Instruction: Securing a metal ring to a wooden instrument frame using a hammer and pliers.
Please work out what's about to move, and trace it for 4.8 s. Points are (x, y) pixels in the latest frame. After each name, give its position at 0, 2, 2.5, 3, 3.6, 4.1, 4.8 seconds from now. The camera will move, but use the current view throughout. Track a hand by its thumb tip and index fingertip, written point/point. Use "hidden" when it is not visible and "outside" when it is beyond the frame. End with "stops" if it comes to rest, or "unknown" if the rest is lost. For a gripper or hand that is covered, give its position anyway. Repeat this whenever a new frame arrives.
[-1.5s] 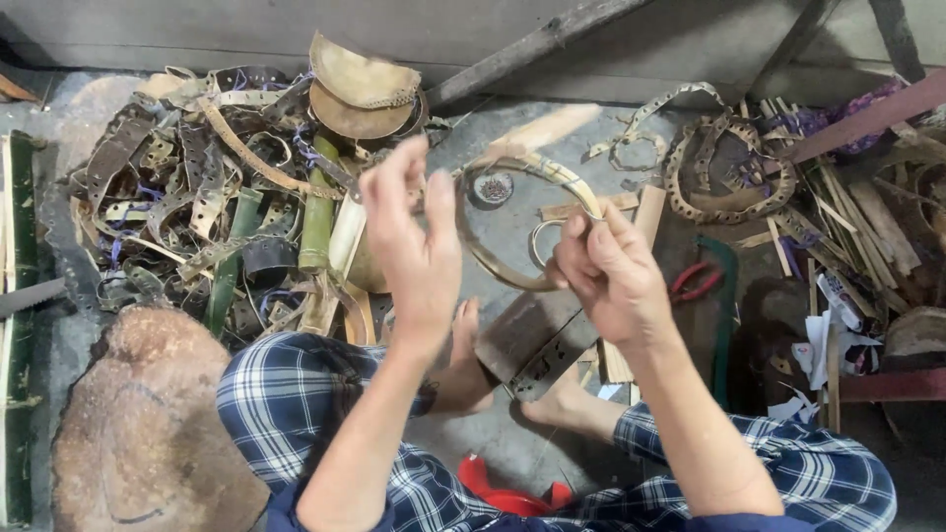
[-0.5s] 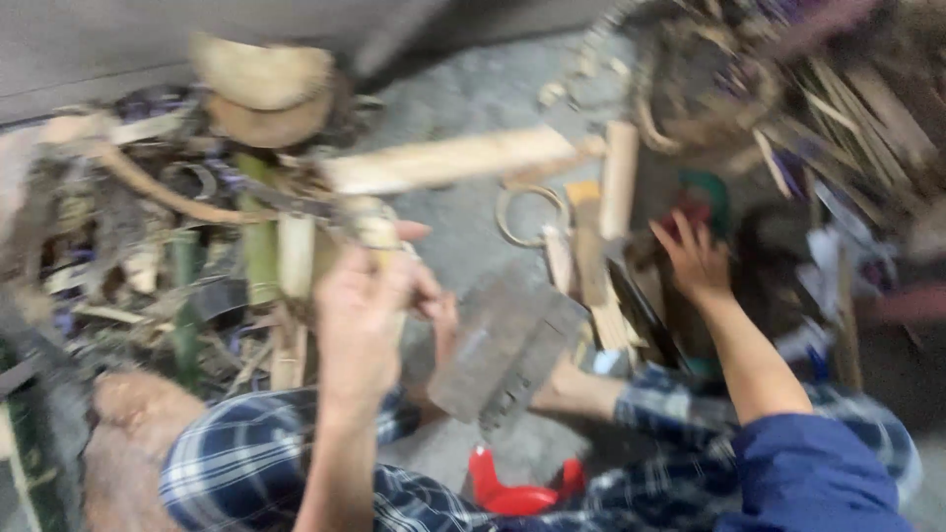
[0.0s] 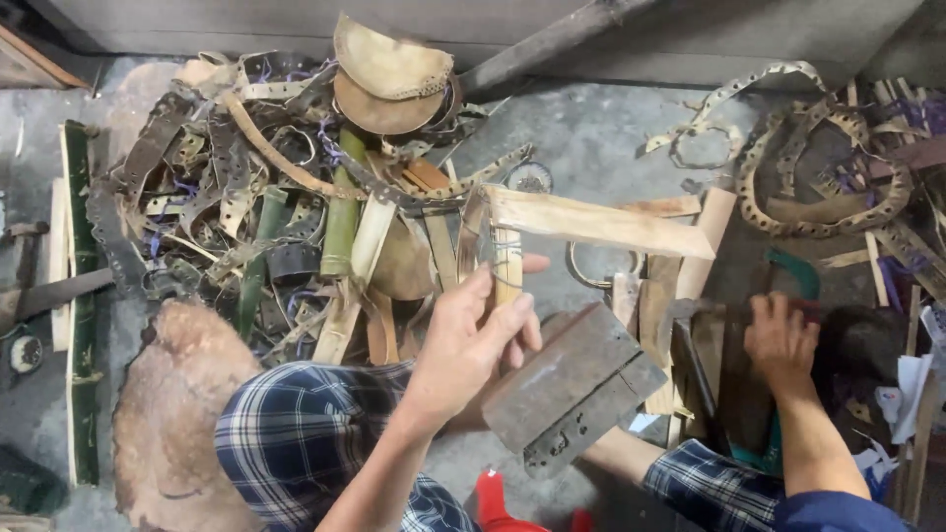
bamboo hoop with attached wooden slat: (503, 251) (497, 276) (487, 275) (512, 279) (513, 275) (509, 291) (511, 298)
red-handled pliers: (798, 307) hidden hidden (684, 526) (625, 357) (618, 356) (609, 367)
left hand: (523, 304)/(544, 263) (569, 341)/(553, 327) (547, 324)/(551, 288) (580, 350)/(566, 312) (573, 360)/(567, 309) (574, 360)/(570, 299) (587, 362)/(581, 348)

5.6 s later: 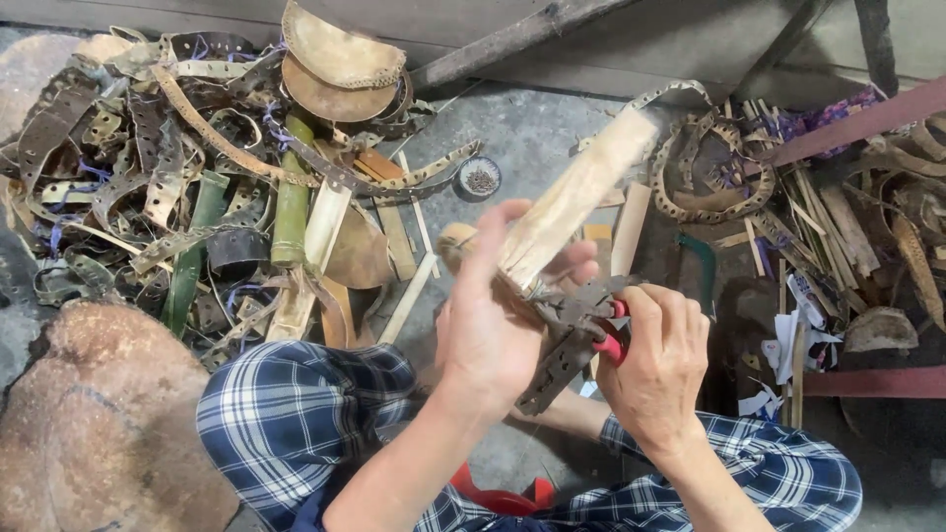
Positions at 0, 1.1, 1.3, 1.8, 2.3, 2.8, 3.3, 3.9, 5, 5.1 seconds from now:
bamboo hoop with attached wooden slat: (510, 273) (476, 269) (519, 299) (581, 390) (597, 421) (596, 418) (554, 352) (546, 336) (534, 321) (529, 326)
red-handled pliers: (594, 321) (583, 340) (626, 330) (673, 368) (682, 392) (833, 316) (666, 304) (631, 326) (639, 317) (640, 316)
left hand: (493, 221)/(523, 207) (509, 253)/(495, 219) (534, 254)/(517, 196) (571, 341)/(628, 267) (623, 338)/(634, 341) (625, 389)/(598, 367) (556, 333)/(556, 291) (536, 308)/(558, 303) (527, 315)/(521, 268) (529, 303)/(518, 264)
right hand: (608, 332)/(625, 289) (582, 354)/(588, 325) (604, 359)/(591, 324) (653, 401)/(648, 387) (663, 432)/(641, 400) (754, 298)/(739, 299) (650, 296)/(645, 307) (624, 305)/(614, 320) (627, 300)/(657, 300) (644, 274)/(667, 268)

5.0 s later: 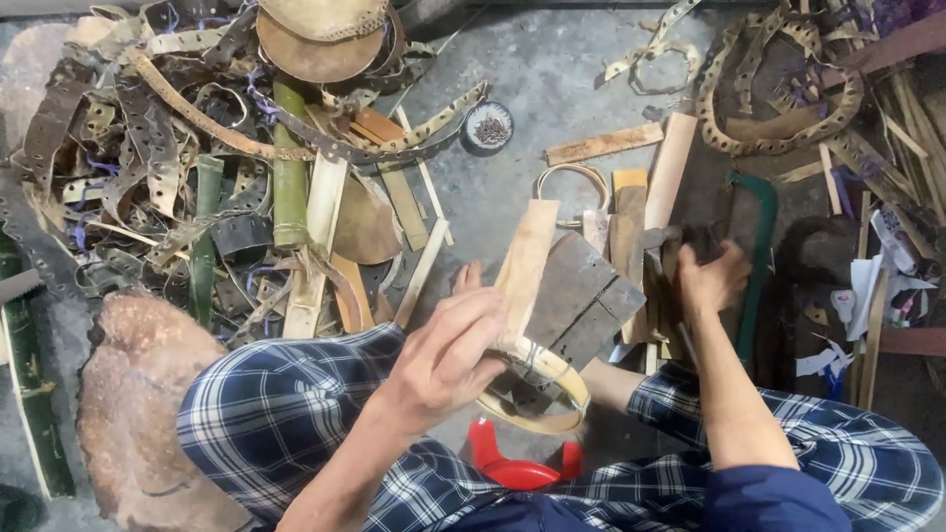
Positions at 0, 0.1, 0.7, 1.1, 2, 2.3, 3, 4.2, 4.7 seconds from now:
bamboo hoop with attached wooden slat: (525, 372) (522, 373) (555, 418) (532, 393) (535, 294) (547, 288) (594, 337) (576, 346) (582, 345)
left hand: (520, 359)/(505, 310) (525, 337)/(504, 301) (508, 357)/(481, 320) (501, 345)/(475, 302) (481, 362)/(487, 312) (511, 396)/(487, 290) (498, 332)/(520, 267) (552, 380)/(581, 346) (557, 381)/(584, 346)
right hand: (684, 250)/(722, 247) (704, 224)/(734, 215) (635, 293)/(713, 211) (662, 358)/(684, 265) outside/(531, 512) outside/(485, 480) (608, 379)/(618, 370) (570, 424)/(576, 411) (692, 264)/(690, 258)

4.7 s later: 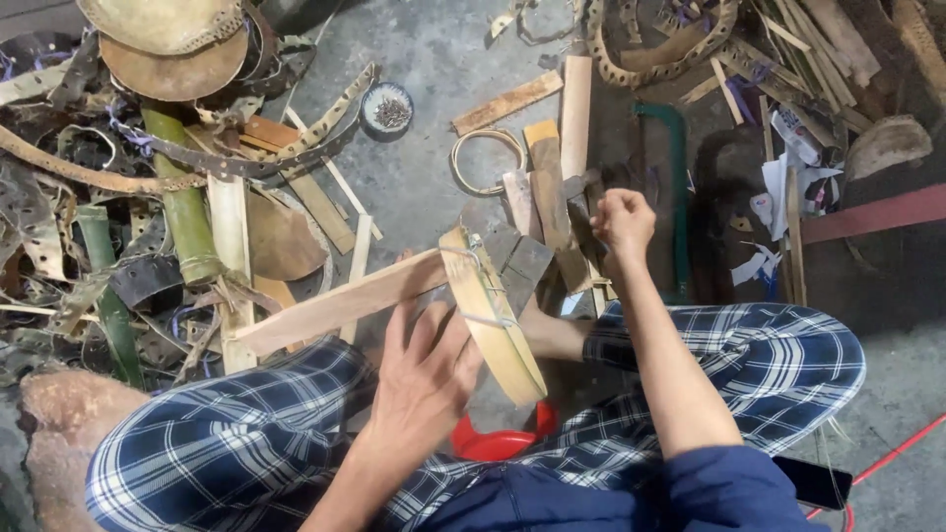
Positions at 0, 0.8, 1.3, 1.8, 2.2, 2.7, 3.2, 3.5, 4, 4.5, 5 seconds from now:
bamboo hoop with attached wooden slat: (488, 310) (505, 321) (520, 317) (530, 312) (503, 318) (481, 310) (361, 385) (321, 380) (304, 408) (271, 409) (301, 375)
rough brown wooden slat: (507, 103) (507, 103) (507, 103) (498, 110) (535, 164) (691, 256) (507, 403) (430, 452) (462, 432) (479, 421) (512, 373)
left hand: (473, 351)/(488, 310) (472, 336)/(501, 295) (492, 337)/(517, 302) (508, 339)/(523, 308) (513, 357)/(522, 319) (502, 352)/(526, 318) (455, 392)/(459, 364) (424, 380)/(419, 366) (400, 421)/(397, 398) (393, 417)/(366, 400) (438, 394)/(424, 366)
right hand: (611, 199)/(609, 194) (584, 170)/(597, 167) (534, 114)/(531, 96) (523, 105)/(520, 101) (542, 132)/(552, 126) (696, 254)/(713, 211) (550, 343)/(550, 321) (597, 298)/(596, 288) (467, 392)/(440, 381) (514, 389)/(499, 378) (503, 389)/(487, 376)

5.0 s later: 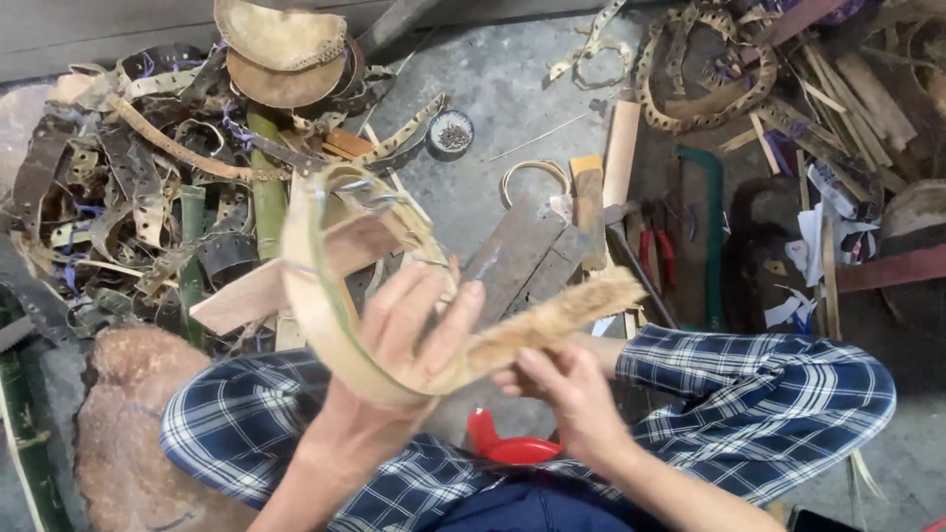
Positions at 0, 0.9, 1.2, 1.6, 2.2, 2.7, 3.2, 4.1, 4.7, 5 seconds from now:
bamboo hoop with attached wooden slat: (372, 284) (472, 272) (459, 265) (473, 268) (534, 266) (551, 273) (552, 269) (566, 262) (560, 266) (538, 278)
rough brown wooden slat: (540, 325) (507, 301) (491, 287) (466, 284) (451, 284) (456, 292) (426, 293) (418, 286) (421, 283) (433, 291)
left hand: (476, 328)/(474, 283) (512, 317)/(533, 284) (504, 313)/(520, 274) (517, 305)/(535, 276) (537, 289)/(565, 289) (552, 326)/(576, 298) (527, 297)/(524, 270) (522, 288)/(519, 261) (525, 285)/(522, 256) (524, 291)/(530, 259)
right hand: (526, 358)/(512, 350) (494, 351)/(481, 368) (573, 316)/(574, 288) (535, 290)/(548, 238) (563, 280)/(555, 253) (575, 362)/(577, 306) (571, 351)/(570, 336) (573, 345)/(581, 346) (561, 350)/(560, 337) (555, 360)/(548, 343)

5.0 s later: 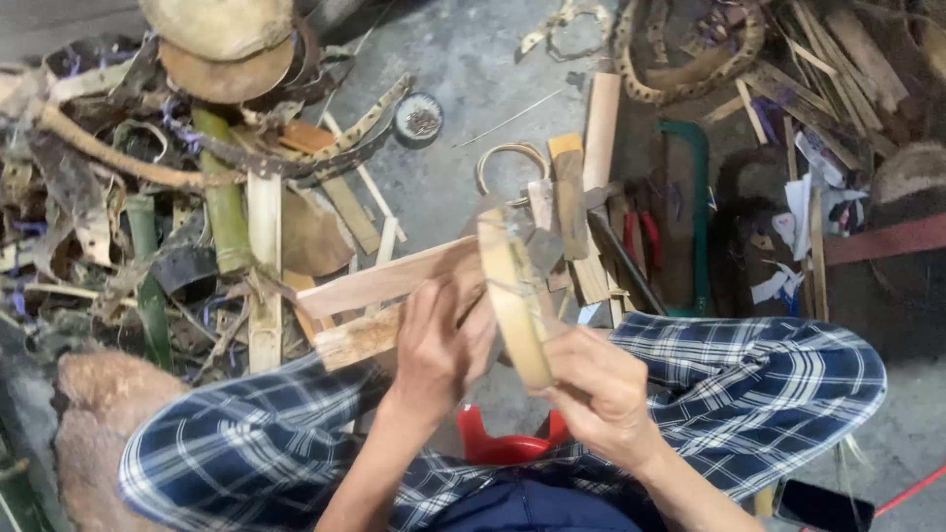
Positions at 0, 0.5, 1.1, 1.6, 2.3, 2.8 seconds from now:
left hand: (499, 307)/(502, 274) (502, 319)/(485, 276) (496, 319)/(471, 287) (496, 319)/(510, 284) (514, 342)/(531, 310) (531, 328)/(545, 303)
right hand: (533, 387)/(525, 371) (540, 392)/(541, 378) (534, 395)/(536, 383) (533, 392)/(528, 379) (529, 395)/(529, 378) (572, 402)/(578, 347)

